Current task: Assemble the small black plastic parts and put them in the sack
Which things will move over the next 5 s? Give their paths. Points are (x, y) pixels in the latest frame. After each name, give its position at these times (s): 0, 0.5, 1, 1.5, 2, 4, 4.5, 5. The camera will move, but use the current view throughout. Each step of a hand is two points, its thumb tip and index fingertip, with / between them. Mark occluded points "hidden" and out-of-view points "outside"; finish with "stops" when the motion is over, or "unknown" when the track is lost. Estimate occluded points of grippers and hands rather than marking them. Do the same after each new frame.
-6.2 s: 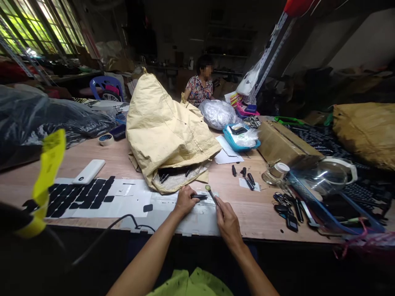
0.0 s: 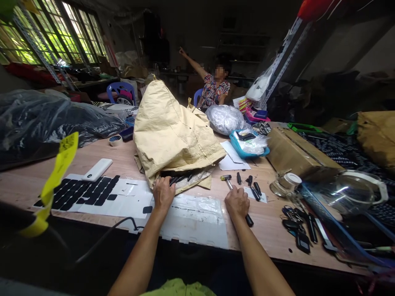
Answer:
small hammer with yellow tip and black handle: (236, 198) (236, 199) (236, 199) (218, 213) (217, 216) (238, 205) stops
left hand: (172, 184)/(173, 180) (197, 206)/(200, 203) (200, 206)/(201, 201) stops
right hand: (232, 190)/(231, 187) (232, 190)/(231, 188) (232, 190)/(230, 186) (221, 214)/(215, 204) (217, 217)/(211, 208) (233, 196)/(232, 193) stops

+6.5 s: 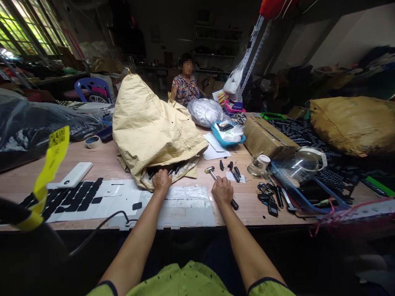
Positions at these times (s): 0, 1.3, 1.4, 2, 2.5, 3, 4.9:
left hand: (169, 175)/(167, 174) (186, 194)/(186, 189) stops

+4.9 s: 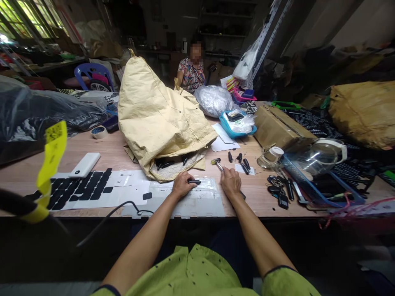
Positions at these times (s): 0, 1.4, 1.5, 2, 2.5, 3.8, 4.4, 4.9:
small hammer with yellow tip and black handle: (228, 178) (228, 179) (229, 179) (226, 178) (226, 178) (210, 195) (229, 178) (229, 177)
small black plastic part: hidden hidden hidden hidden (192, 183) (194, 182) (194, 182) (203, 243)
left hand: (195, 184)/(194, 182) (202, 246)/(198, 246) (206, 247)/(202, 249) (168, 166)/(168, 165) (194, 188)/(194, 182) (196, 185)/(195, 183) (196, 185)/(195, 182) (203, 244)/(202, 243)
right hand: (223, 173)/(221, 169) (222, 172)/(222, 170) (222, 172)/(222, 170) (222, 172)/(221, 170) (221, 172)/(221, 170) (210, 196)/(203, 186) (223, 170)/(221, 166) (223, 170)/(222, 166)

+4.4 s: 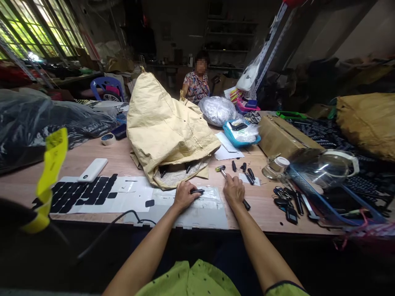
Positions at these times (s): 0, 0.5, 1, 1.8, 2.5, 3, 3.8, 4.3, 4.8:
small black plastic part: (197, 191) (205, 257) hidden hidden hidden hidden hidden hidden hidden
left hand: (199, 194)/(198, 191) (206, 259)/(205, 258) unknown

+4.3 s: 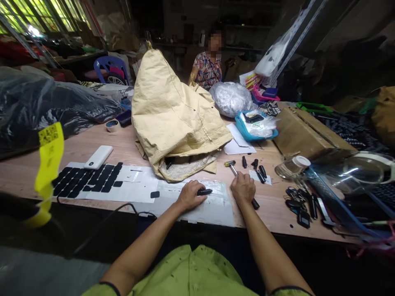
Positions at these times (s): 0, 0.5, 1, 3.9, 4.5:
small hammer with yellow tip and black handle: (242, 184) (240, 183) (237, 192) (242, 187) (241, 186)
right hand: (237, 177)/(236, 174) (235, 177)/(235, 173) (234, 188)/(230, 182) (237, 178)/(236, 174) (237, 178)/(235, 173)

